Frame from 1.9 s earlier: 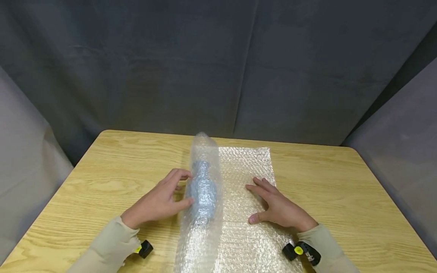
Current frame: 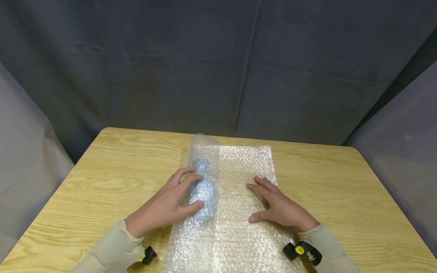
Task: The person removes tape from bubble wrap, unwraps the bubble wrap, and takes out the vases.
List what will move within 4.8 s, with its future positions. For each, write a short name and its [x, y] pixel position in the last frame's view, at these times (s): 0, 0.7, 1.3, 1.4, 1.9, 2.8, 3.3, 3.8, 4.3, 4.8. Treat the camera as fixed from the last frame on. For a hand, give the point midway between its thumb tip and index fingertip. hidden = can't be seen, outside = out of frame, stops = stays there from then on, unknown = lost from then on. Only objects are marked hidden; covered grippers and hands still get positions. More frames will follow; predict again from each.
clear bubble wrap sheet: [227, 206] [226, 207] [224, 206] [225, 206] [222, 206] [220, 207] [219, 206] [218, 206] [215, 206] [208, 207]
left hand: [212, 189] [209, 188] [200, 186] [199, 185] [189, 182] [180, 176] [178, 175] [180, 175] [170, 177] [158, 182]

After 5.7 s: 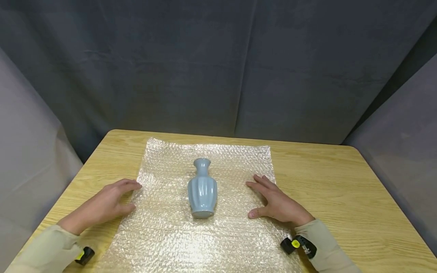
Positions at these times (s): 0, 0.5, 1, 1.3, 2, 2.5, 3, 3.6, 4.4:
left hand: [148, 194] [152, 197] [159, 200] [159, 201] [161, 192] [177, 184] [187, 169] [186, 168] [188, 184]

